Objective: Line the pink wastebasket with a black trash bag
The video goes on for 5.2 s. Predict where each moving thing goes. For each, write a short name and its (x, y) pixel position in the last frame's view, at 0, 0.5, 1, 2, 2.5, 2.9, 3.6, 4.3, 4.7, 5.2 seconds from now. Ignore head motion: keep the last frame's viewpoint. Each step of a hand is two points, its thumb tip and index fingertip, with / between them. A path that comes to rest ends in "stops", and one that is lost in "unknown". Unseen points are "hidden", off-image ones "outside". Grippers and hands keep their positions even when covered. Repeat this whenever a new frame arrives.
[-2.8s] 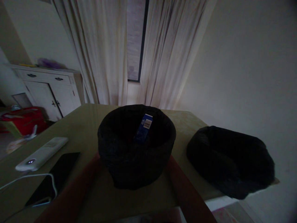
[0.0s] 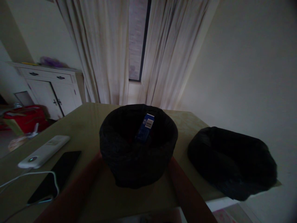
filled black trash bag: (139, 146) (138, 143) (137, 140) (142, 129) (146, 128) (144, 116) (153, 127) (149, 130) (155, 130) (154, 130)

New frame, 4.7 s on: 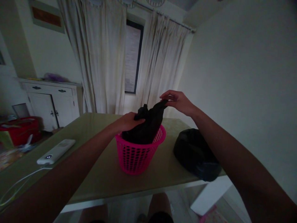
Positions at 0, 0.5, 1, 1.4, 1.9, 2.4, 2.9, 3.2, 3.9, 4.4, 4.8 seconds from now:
filled black trash bag: hidden hidden (143, 125) (143, 126) (141, 129) (137, 130) (139, 131) (139, 130) (136, 132) (133, 133) (133, 131)
left hand: (146, 121)/(142, 122) (143, 121)/(143, 120) (134, 108)/(133, 104) (140, 99)/(142, 106) (146, 114)/(143, 109) (137, 108)/(140, 109) (137, 113)/(143, 110) (139, 119)/(147, 114) (137, 114)/(138, 116) (138, 108)/(140, 112) unknown
right hand: (163, 105)/(161, 100) (167, 100)/(164, 93) (150, 105)/(150, 106) (143, 111)/(143, 109) (137, 119)/(138, 118) (136, 112)/(138, 117) (138, 114)/(143, 110) (141, 115)/(141, 115) (142, 124)/(140, 121) (139, 120)/(136, 118) (156, 131)/(154, 132)

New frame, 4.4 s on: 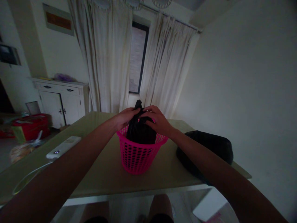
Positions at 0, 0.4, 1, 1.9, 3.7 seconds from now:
filled black trash bag: (140, 131) (139, 129) (136, 130) (164, 141) (172, 146)
right hand: (143, 120)/(140, 118) (159, 131)/(157, 133) (142, 130)/(138, 127) (161, 128)/(163, 131) unknown

